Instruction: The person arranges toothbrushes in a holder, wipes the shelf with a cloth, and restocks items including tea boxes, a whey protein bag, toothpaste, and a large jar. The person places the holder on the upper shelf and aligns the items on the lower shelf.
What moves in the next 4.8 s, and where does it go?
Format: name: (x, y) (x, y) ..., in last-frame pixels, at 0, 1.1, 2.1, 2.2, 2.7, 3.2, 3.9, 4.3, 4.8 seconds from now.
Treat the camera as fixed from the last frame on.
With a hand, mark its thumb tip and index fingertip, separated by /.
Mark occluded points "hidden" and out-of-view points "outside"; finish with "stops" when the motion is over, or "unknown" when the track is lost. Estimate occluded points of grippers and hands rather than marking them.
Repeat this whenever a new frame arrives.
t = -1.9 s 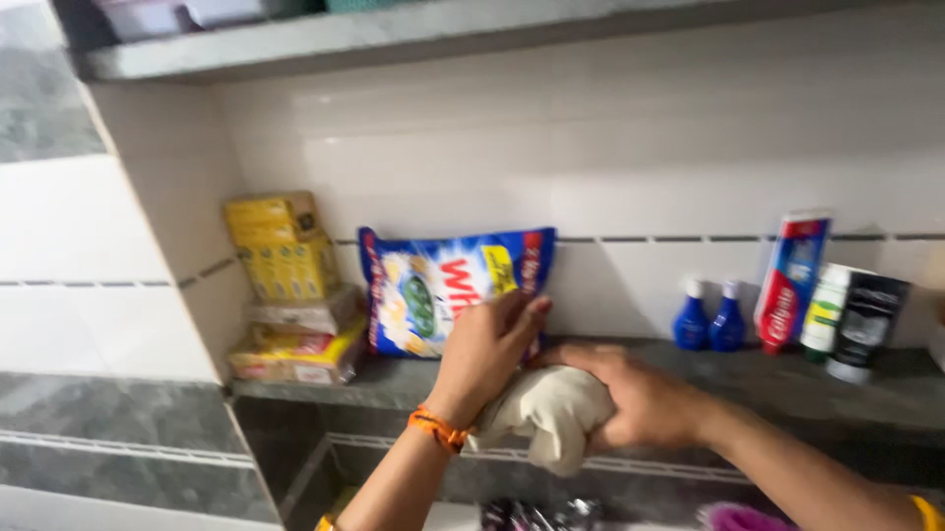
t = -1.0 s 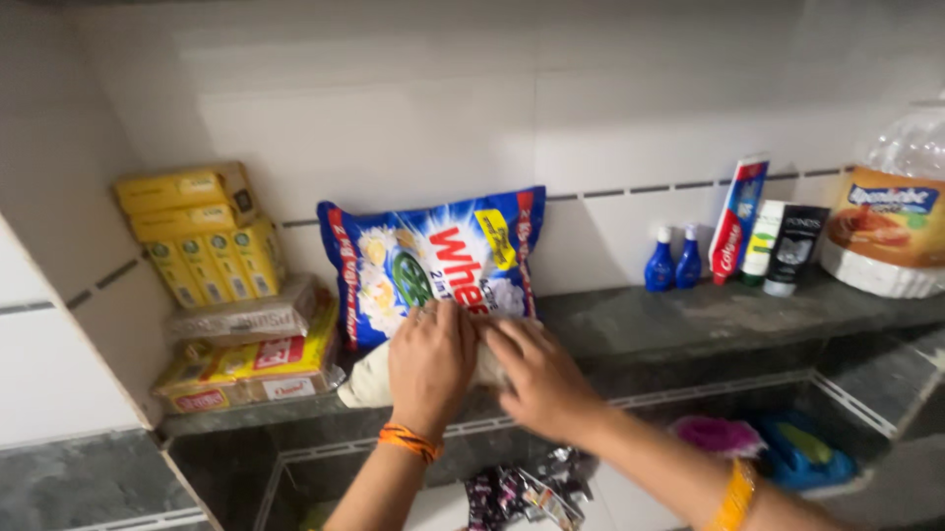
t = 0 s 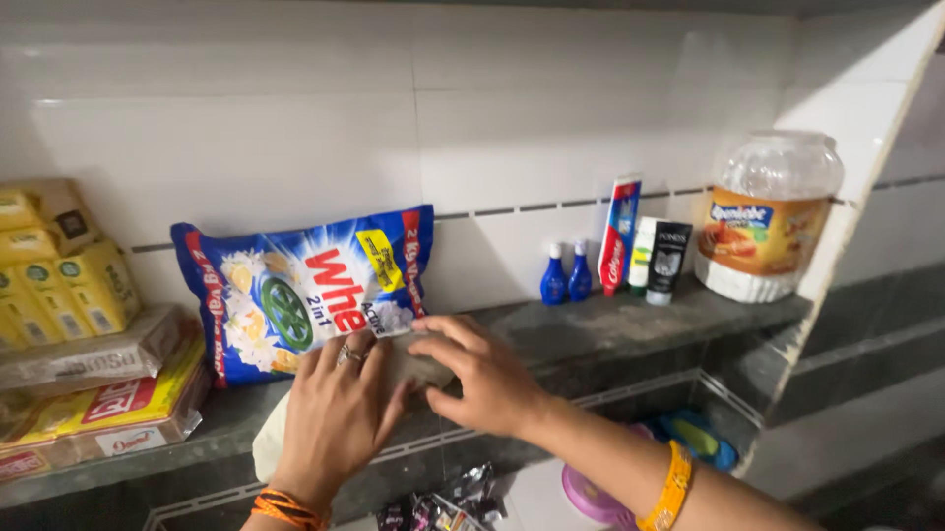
off-white cloth: (362, 395) (548, 317) stops
small blue bottle with white cap: (554, 277) (557, 278) (555, 278) (556, 280) (560, 280) (563, 279) (573, 279) (576, 282) (590, 274)
small blue bottle with white cap: (580, 274) (580, 274) (590, 273) (589, 274) (591, 274) (590, 269) (596, 269) stops
left hand: (404, 382)/(380, 339) (570, 283)/(540, 262) (572, 283)/(549, 283) (572, 285)/(550, 285) (578, 287)/(552, 285) (583, 283)/(551, 286) (597, 276)/(559, 290) (595, 291)/(561, 289) (615, 273)/(585, 265)
right hand: (428, 392)/(415, 347) (613, 304)/(611, 280) (595, 292)/(603, 262) (593, 292)/(602, 262) (598, 296)/(607, 275) (590, 304)/(589, 296) (587, 305)/(588, 299) (608, 296)/(611, 293) (680, 280)/(705, 262)

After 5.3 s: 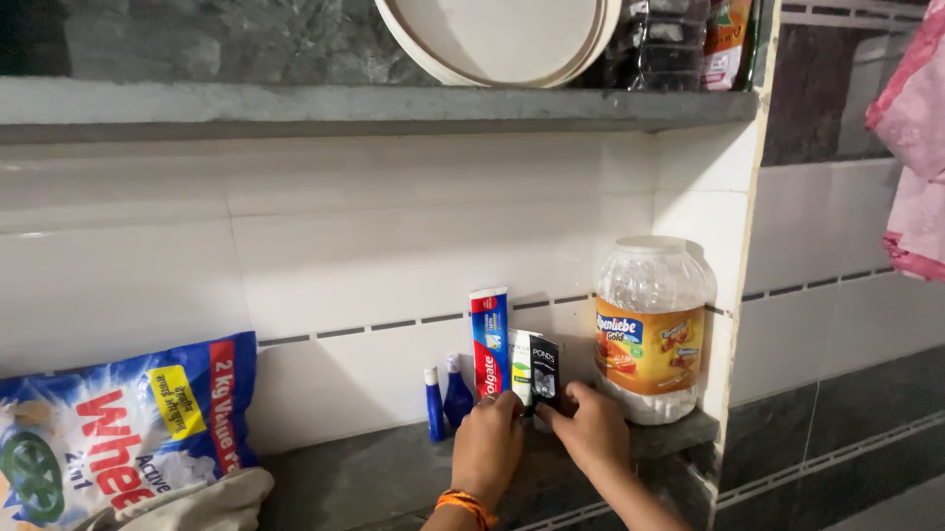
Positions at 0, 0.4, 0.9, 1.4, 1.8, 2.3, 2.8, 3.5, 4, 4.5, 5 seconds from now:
off-white cloth: (199, 506) (199, 506) (199, 506) outside outside (351, 492) (479, 464) (740, 444) (810, 276) (833, 328) (705, 328)
large clear Alpenliebe jar: (653, 330) (653, 330) (653, 330) (653, 330) (653, 330) (653, 330) (653, 330) (653, 330) (672, 321) (698, 323) (564, 369)
left hand: (517, 417)/(515, 413) (531, 414)/(529, 413) (447, 403)/(441, 393) (111, 527)/(50, 499) (190, 524)/(174, 490) (359, 468)/(348, 414) (459, 506)/(441, 436) (740, 447)/(758, 392) (719, 257)/(646, 230) (747, 239)/(647, 201) (590, 219)/(466, 183)
right hand: (540, 409)/(561, 408) (543, 409)/(566, 408) (547, 447)/(575, 415) outside/(104, 509) outside/(187, 517) (349, 475)/(343, 425) (490, 481)/(462, 439) (737, 448)/(720, 378) (843, 260)/(867, 194) (854, 293)/(877, 236) (724, 310)/(735, 232)

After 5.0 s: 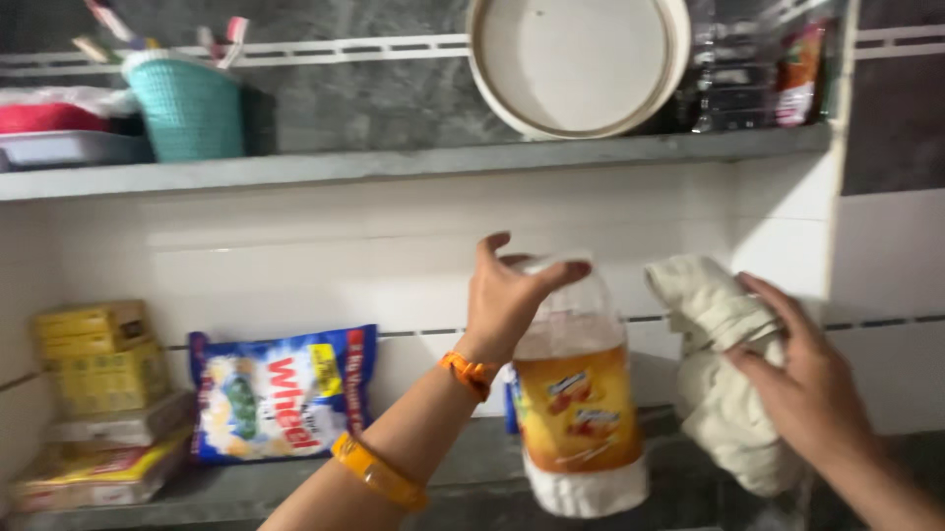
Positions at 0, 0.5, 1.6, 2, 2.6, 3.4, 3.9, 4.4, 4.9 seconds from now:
off-white cloth: (723, 369) (369, 333) (433, 360) (437, 360) (422, 367) (450, 356) (427, 358) (371, 372) (483, 368)
large clear Alpenliebe jar: (573, 391) (396, 441) (407, 413) (407, 414) (407, 421) (395, 419) (397, 414) (400, 429) (387, 418)
left hand: (581, 270)/(500, 237) (399, 353)/(330, 287) (402, 340)/(339, 290) (401, 338)/(344, 295) (403, 343)/(354, 295) (400, 355)/(330, 288) (396, 358)/(349, 287) (438, 274)/(431, 294) (400, 274)/(413, 310)
right hand: (730, 352)/(745, 281) (402, 339)/(340, 312) (399, 325)/(388, 304) (409, 322)/(388, 297) (408, 328)/(376, 303) (439, 322)/(392, 317) (441, 344)/(367, 318) (404, 389)/(349, 371) (477, 349)/(447, 315)

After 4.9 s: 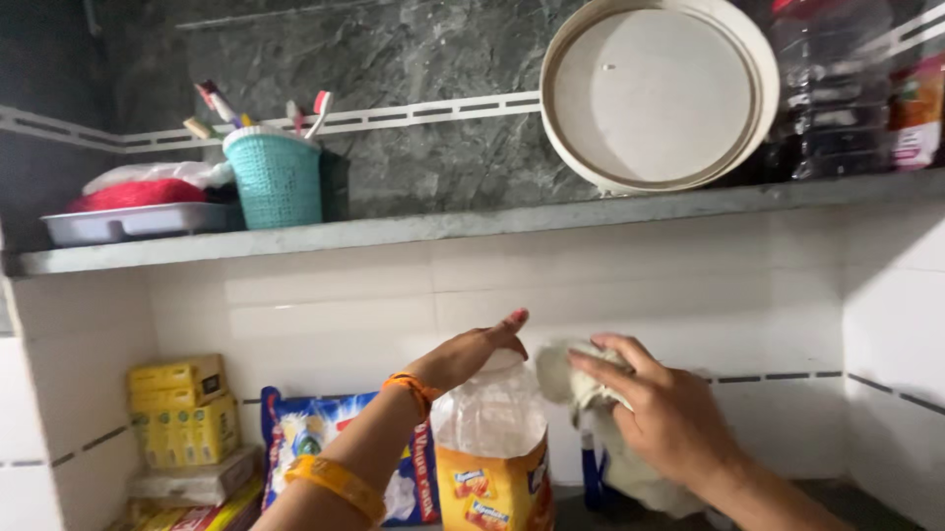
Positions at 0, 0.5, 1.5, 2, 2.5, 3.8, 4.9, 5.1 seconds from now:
off-white cloth: (613, 420) (532, 431) (577, 435) (530, 464) (541, 408) outside outside (507, 524)
large clear Alpenliebe jar: (495, 465) (498, 475) (492, 471) (483, 473) (475, 470) (469, 449) (473, 444) (470, 433)
left hand: (515, 315)/(519, 350) (509, 349)/(534, 348) (486, 364)/(509, 340) (490, 348)/(502, 344) (479, 356)/(500, 344) (498, 360)/(470, 312) (484, 463)/(423, 415) (478, 464)/(416, 414)
right hand: (603, 399)/(568, 361) (557, 468)/(499, 452) (577, 425)/(558, 370) (549, 478)/(510, 439) (542, 417)/(520, 385) outside outside (535, 525)/(505, 508)

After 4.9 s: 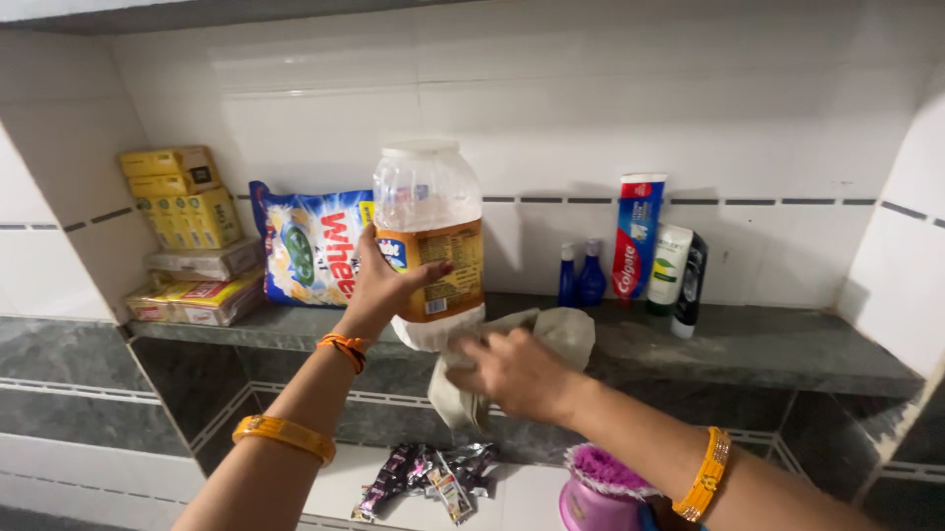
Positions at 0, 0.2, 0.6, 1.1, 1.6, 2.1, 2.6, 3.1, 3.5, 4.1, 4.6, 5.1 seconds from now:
off-white cloth: (509, 358) (453, 319) (473, 403) (473, 401) (484, 395) (626, 319) outside (797, 140) (740, 58) (828, 189) (826, 287) (877, 334)
large clear Alpenliebe jar: (430, 248) (429, 238) (423, 247) (425, 245) (446, 173) stops
left hand: (442, 267)/(391, 222) (438, 269)/(385, 221) (436, 270)/(388, 219) (431, 268)/(391, 220) (436, 281)/(358, 216) (529, 310)/(521, 259) (711, 161)/(745, 129) (730, 115)/(761, 47) (798, 50)/outside (778, 110)/(829, 70) (790, 197)/(818, 167) (841, 266)/(870, 227)
right hand: (479, 379)/(442, 364) (483, 323)/(452, 306) (488, 382)/(462, 363) (496, 366)/(454, 367) (511, 389)/(475, 373) (646, 311)/(643, 246) outside (843, 90)/(810, 57) (728, 107)/(727, 56) (842, 184)/(808, 131) (836, 314)/(776, 288) (872, 296)/(857, 267)

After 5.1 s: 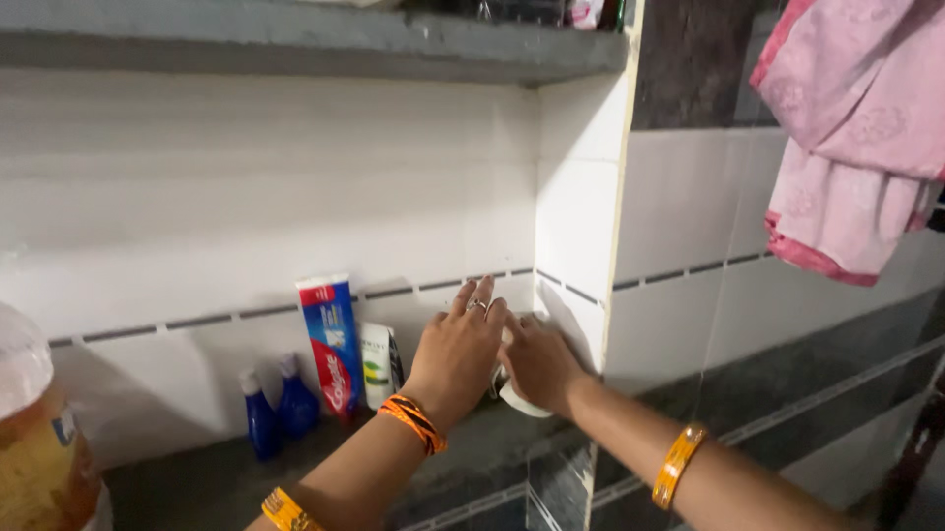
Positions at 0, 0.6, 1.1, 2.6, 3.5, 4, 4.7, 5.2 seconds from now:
off-white cloth: (524, 386) (558, 422) (559, 391) (554, 431) (592, 480) (601, 289) (596, 283) (590, 418)
left hand: (482, 339)/(492, 301) (483, 397)/(481, 337) (478, 390)/(473, 340) (522, 381)/(504, 358) (528, 384)/(518, 381) (510, 316)/(492, 278) (500, 286)/(487, 278) (512, 308)/(513, 316)
right hand: (513, 355)/(501, 331) (523, 378)/(528, 373) (530, 371)/(523, 343) (530, 393)/(540, 379) (557, 444)/(556, 430) (547, 320)/(540, 286) (541, 292)/(527, 258) (548, 403)/(538, 386)

